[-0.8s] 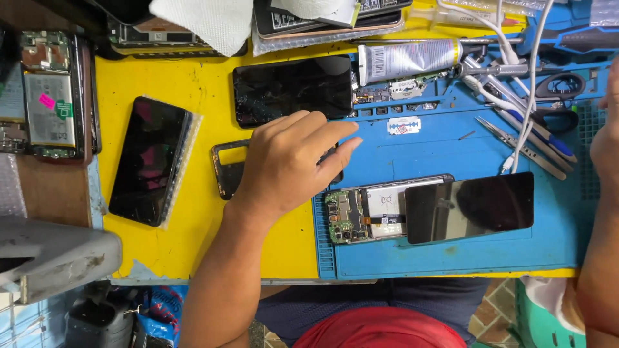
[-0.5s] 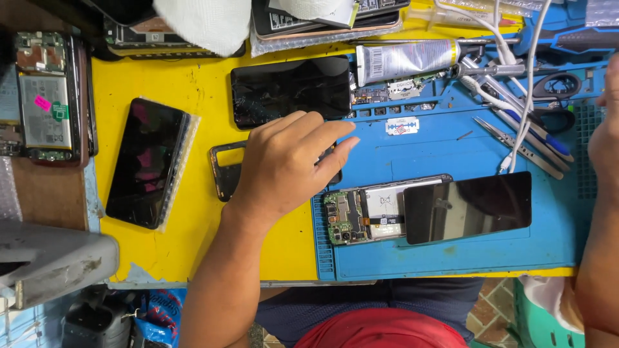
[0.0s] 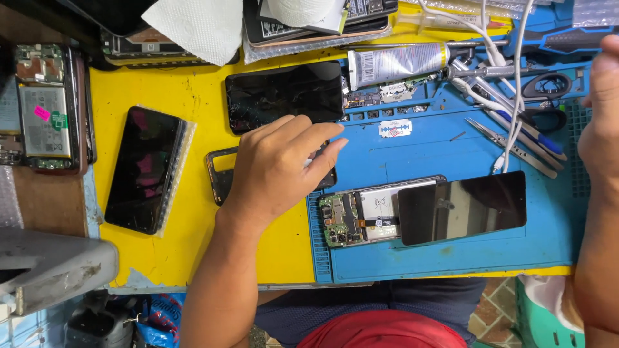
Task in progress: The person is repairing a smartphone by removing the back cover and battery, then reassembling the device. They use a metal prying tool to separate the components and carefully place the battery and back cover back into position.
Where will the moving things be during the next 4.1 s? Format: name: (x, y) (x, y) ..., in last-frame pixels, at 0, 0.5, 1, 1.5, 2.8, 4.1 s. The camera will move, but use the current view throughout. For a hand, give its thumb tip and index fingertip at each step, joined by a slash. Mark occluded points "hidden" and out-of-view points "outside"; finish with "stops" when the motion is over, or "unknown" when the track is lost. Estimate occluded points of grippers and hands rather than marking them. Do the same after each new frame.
left hand: (341, 137)/(339, 132) (358, 194)/(354, 182) (359, 201)/(350, 188) (357, 202)/(350, 191) (260, 79)/(255, 87) (283, 126)/(302, 87)
right hand: (600, 67)/(599, 42) (601, 66)/(601, 43) (606, 57)/(608, 46) (617, 49)/(618, 42) (543, 61)/(541, 56) (567, 58)/(564, 56)

